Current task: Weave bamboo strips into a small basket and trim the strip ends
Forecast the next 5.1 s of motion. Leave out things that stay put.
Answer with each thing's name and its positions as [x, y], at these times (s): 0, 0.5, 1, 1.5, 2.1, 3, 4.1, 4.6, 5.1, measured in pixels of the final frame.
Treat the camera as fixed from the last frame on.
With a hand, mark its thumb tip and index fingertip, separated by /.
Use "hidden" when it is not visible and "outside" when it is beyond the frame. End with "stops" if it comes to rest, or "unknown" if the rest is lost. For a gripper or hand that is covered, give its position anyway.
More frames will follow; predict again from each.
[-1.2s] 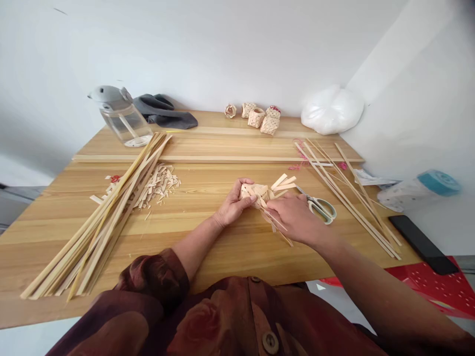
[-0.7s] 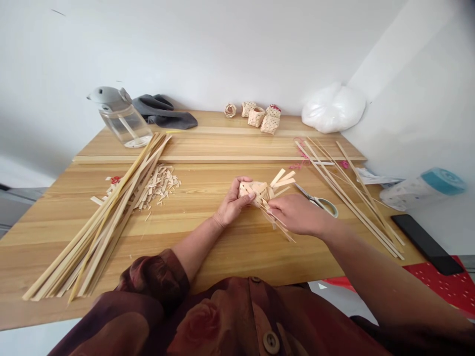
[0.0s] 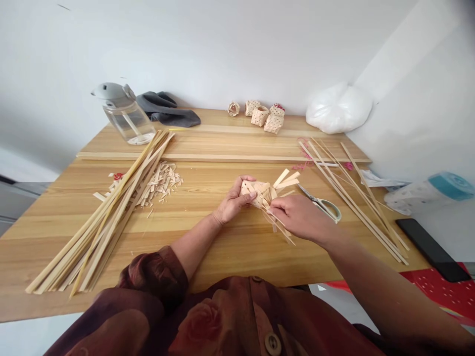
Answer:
partly woven bamboo piece with loose strip ends: [261, 192] [265, 197] [261, 195] [261, 195] [261, 195] [263, 196] [263, 199] [264, 199] [267, 201]
left hand: [257, 193]/[253, 181] [263, 198]/[259, 186] [265, 202]/[257, 186] [265, 202]/[258, 185] [263, 202]/[257, 185] [264, 201]/[260, 187] [265, 203]/[259, 192] [265, 202]/[259, 191] [270, 207]/[263, 192]
right hand: [272, 208]/[286, 217] [271, 206]/[285, 218] [268, 208]/[279, 218] [267, 210]/[279, 222] [267, 215]/[281, 229] [269, 215]/[277, 229] [266, 214]/[276, 229] [267, 215]/[274, 229] [271, 212]/[277, 225]

